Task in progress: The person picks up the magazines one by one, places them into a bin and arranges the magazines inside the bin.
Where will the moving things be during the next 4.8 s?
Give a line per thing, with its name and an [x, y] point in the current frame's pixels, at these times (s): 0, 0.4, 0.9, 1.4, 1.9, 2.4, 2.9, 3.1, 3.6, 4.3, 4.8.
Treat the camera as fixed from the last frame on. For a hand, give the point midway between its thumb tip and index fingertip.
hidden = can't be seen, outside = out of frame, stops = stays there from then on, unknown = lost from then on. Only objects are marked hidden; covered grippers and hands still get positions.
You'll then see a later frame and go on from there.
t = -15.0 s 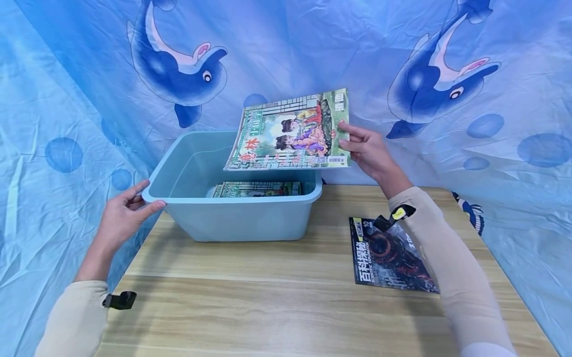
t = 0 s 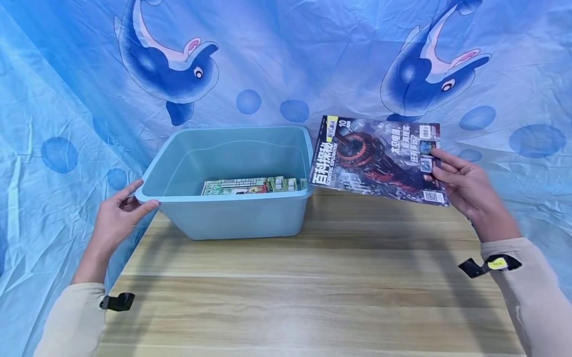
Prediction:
dark science magazine: [380, 159] [347, 144] [298, 140] [296, 138] [277, 144] [263, 154] [258, 160] [256, 162] [262, 170] [266, 176] [273, 180]
left hand: [138, 191] [138, 191] [139, 191] [153, 194] stops
right hand: [430, 159] [395, 141] [343, 131] [340, 131] [316, 133] [296, 137] [282, 141] [277, 145] [273, 153] [273, 159] [282, 155]

